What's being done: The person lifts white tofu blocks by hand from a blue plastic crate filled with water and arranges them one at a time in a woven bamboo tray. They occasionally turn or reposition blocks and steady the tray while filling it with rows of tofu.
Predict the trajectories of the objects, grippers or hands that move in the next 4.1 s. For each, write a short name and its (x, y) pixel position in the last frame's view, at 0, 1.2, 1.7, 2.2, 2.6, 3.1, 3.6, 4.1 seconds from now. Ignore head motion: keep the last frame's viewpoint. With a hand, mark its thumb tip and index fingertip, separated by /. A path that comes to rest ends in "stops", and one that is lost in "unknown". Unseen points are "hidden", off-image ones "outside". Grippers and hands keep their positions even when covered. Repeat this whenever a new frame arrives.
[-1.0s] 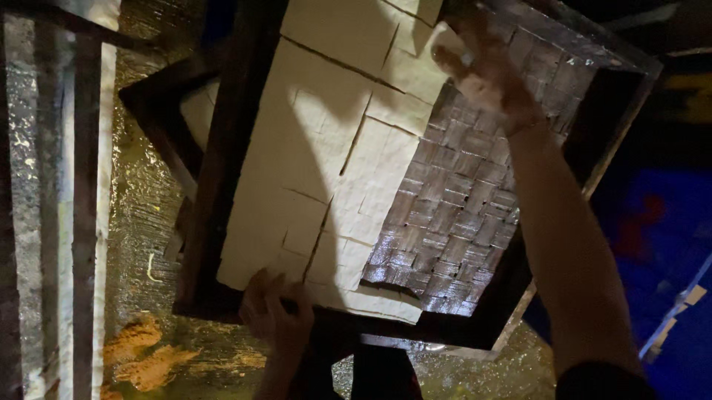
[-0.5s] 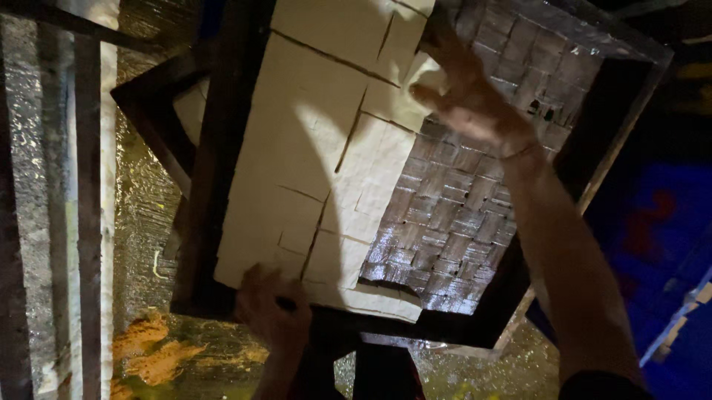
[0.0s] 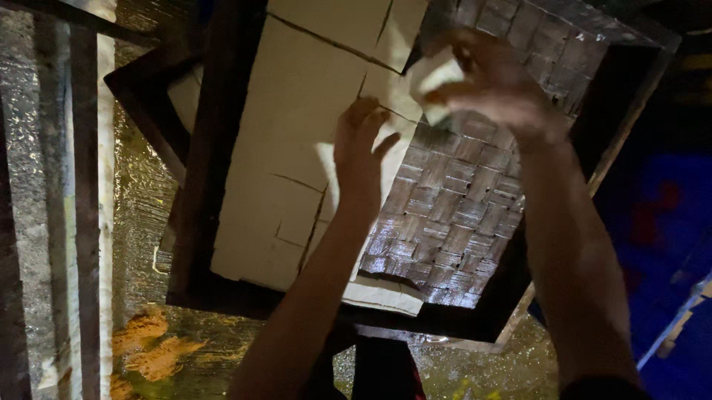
stack of white tofu blocks: (436, 82) (308, 212) (347, 245) (556, 296) (668, 314) (661, 235) (605, 226) hidden
stack of white tofu blocks: (394, 147) (377, 175) (476, 227) (644, 230) (640, 240) (640, 240) (640, 240) hidden
left hand: (369, 124)/(371, 104) (278, 205)/(292, 181) (323, 241)/(340, 206) (544, 285)/(557, 267) (661, 300)/(676, 271) (673, 214)/(641, 198) (689, 320)/(666, 265) (289, 259)/(257, 248)
right hand: (427, 103)/(423, 68) (367, 193)/(381, 140) (461, 231)/(441, 189) (610, 208)/(614, 206) (579, 222)/(584, 204) (650, 246)/(666, 226) (586, 233)/(588, 227) (425, 213)/(422, 191)

